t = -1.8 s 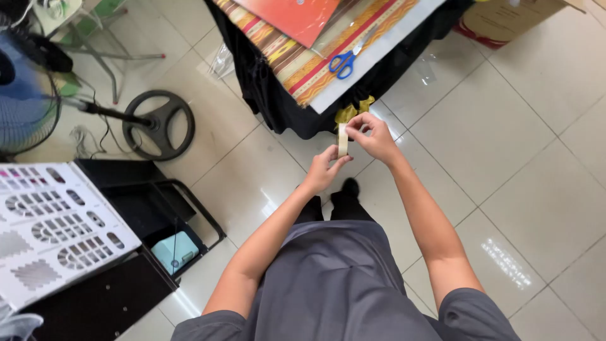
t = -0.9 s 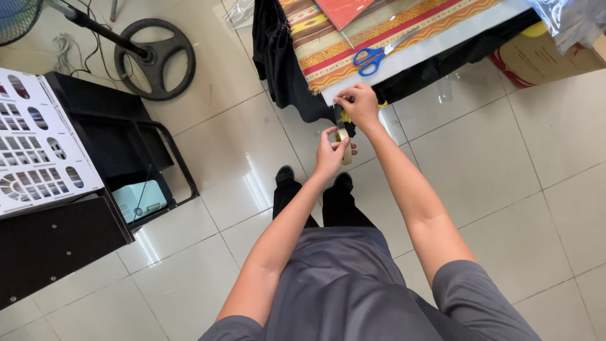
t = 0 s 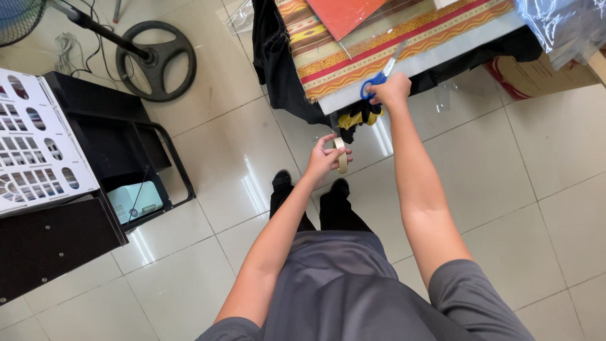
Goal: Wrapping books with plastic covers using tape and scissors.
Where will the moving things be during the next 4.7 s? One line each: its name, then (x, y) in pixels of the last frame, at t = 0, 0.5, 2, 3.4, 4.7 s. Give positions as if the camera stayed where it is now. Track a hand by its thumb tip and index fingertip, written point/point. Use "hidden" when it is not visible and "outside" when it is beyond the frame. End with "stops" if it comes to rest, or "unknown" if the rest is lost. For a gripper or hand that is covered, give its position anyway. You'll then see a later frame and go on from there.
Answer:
blue-handled scissors: (383, 76) (380, 138) (367, 141) (371, 121) (346, 75)
left hand: (342, 148)/(336, 135) (338, 143)/(333, 132) (339, 144)/(336, 133) (352, 167)/(349, 160) (340, 136)/(332, 128)
right hand: (367, 88)/(379, 91) (389, 147)/(393, 146) (381, 144)/(379, 145) (356, 137)/(365, 133) (346, 99)/(369, 99)

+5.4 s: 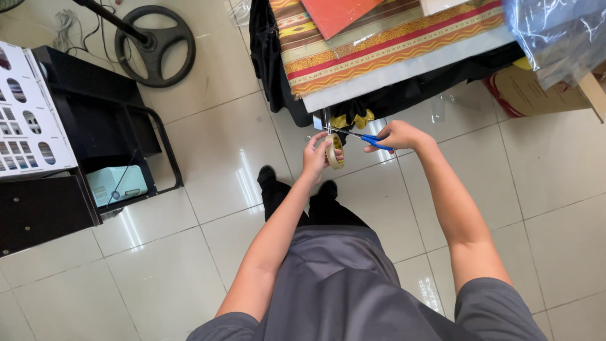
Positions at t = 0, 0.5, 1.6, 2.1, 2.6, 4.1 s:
blue-handled scissors: (362, 136) (361, 135) (354, 113) (358, 104) (326, 86) (371, 130)
left hand: (328, 141)/(327, 133) (331, 140)/(330, 132) (344, 156)/(329, 131) (340, 148)/(339, 153) (340, 139)/(331, 130) (342, 136)/(340, 129)
right hand: (366, 151)/(380, 151) (370, 150)/(384, 149) (348, 134)/(358, 130) (347, 124)/(356, 118) (334, 95)/(343, 89) (374, 146)/(393, 144)

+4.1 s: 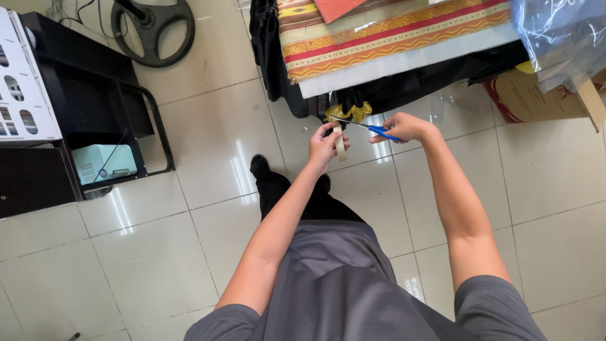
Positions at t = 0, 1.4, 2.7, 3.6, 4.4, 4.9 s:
roll of clear tape: (339, 143) (322, 172) (384, 157) (388, 145) (382, 141) (376, 153)
blue-handled scissors: (369, 127) (335, 139) (386, 90) (402, 63) (419, 130) (418, 135)
left hand: (339, 132)/(338, 124) (327, 173)/(333, 160) (381, 140)/(376, 151) (386, 130)/(383, 123) (381, 128)/(379, 121) (382, 139)/(380, 133)
right hand: (371, 143)/(391, 142) (332, 158)/(339, 154) (389, 106)/(396, 104) (397, 87)/(418, 79) (419, 144)/(436, 147) (422, 147)/(432, 148)

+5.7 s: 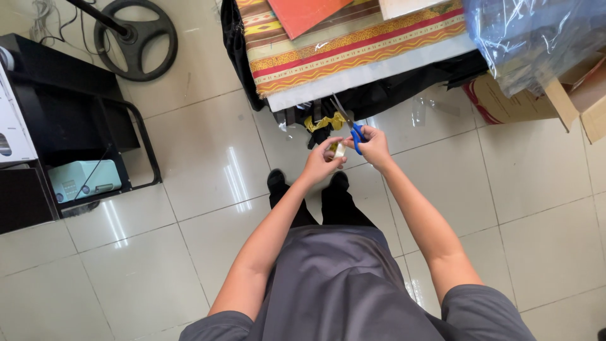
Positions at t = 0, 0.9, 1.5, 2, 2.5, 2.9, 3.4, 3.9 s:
blue-handled scissors: (351, 125) (329, 101) (316, 95) (359, 116) (364, 142) (370, 132) (346, 105) (347, 105)
left hand: (345, 159)/(342, 139) (337, 147)/(330, 147) (335, 138)/(329, 138) (333, 140)/(322, 130) (334, 141)/(327, 131) (336, 141)/(332, 132) (338, 141)/(335, 131) (340, 142)/(337, 135)
right hand: (345, 142)/(351, 140) (337, 110)/(342, 104) (331, 99)/(336, 90) (354, 130)/(378, 129) (364, 156)/(380, 158) (366, 150)/(378, 154) (341, 120)/(347, 115) (343, 122)/(353, 115)

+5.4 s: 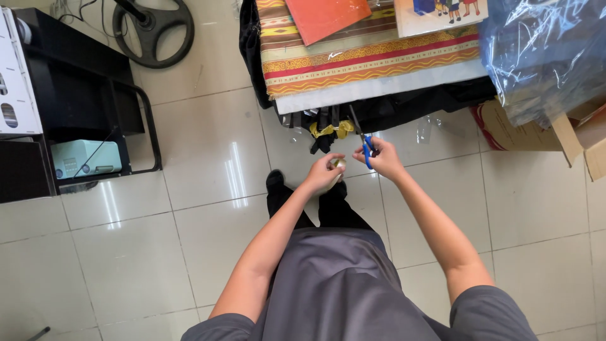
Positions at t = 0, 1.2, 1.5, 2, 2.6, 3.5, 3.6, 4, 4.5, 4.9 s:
roll of clear tape: (336, 167) (350, 160) (349, 155) (351, 160) (351, 160) (348, 158) (347, 164) (345, 169) (366, 88) (372, 39)
blue-handled scissors: (364, 138) (350, 121) (344, 102) (340, 108) (369, 115) (378, 142) (378, 143) (391, 164) (425, 101) (420, 47)
left hand: (343, 169)/(344, 156) (349, 153)/(345, 152) (352, 150)/(343, 146) (353, 148)/(344, 140) (352, 149)/(346, 138) (348, 145)/(337, 140) (348, 149)/(343, 146) (341, 155)/(335, 165) (371, 88)/(361, 86) (379, 64)/(386, 42)
right hand: (353, 160)/(359, 157) (356, 130)/(361, 127) (355, 109)/(361, 102) (352, 113)/(358, 104) (368, 133)/(390, 132) (381, 154)/(403, 154) (380, 155)/(402, 154) (391, 179)/(408, 179) (410, 117)/(419, 123) (403, 63)/(404, 75)

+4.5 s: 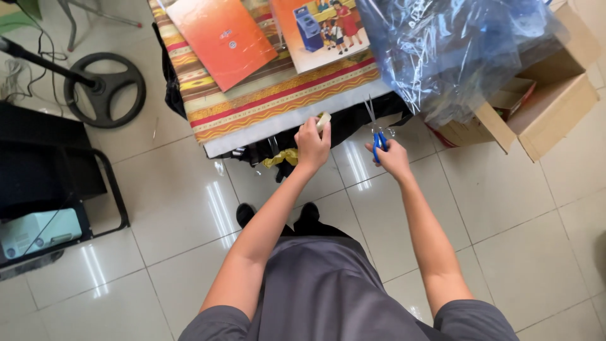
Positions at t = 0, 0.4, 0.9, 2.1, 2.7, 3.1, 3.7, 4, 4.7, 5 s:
roll of clear tape: (322, 124) (325, 82) hidden (333, 50) stops
blue-handled scissors: (376, 133) (366, 87) (362, 77) (350, 58) stops
orange and white book with plastic cover: (222, 38) (222, 38) (222, 38) (237, 7) outside outside outside outside outside outside
left hand: (329, 124)/(320, 122) (335, 102)/(340, 84) (335, 103)/(342, 82) (222, 30)/(218, 23) (226, 9)/outside (223, 17)/(216, 11) outside outside outside/(246, 12) (255, 0)/(241, 7)
right hand: (368, 147)/(378, 152) (357, 101)/(360, 111) (362, 91)/(360, 99) (335, 78)/(338, 80) (284, 24)/(301, 3) (289, 33)/(304, 24) (271, 47)/(293, 49) (272, 45)/(290, 50) (264, 37)/(271, 31) (230, 19)/(237, 11)

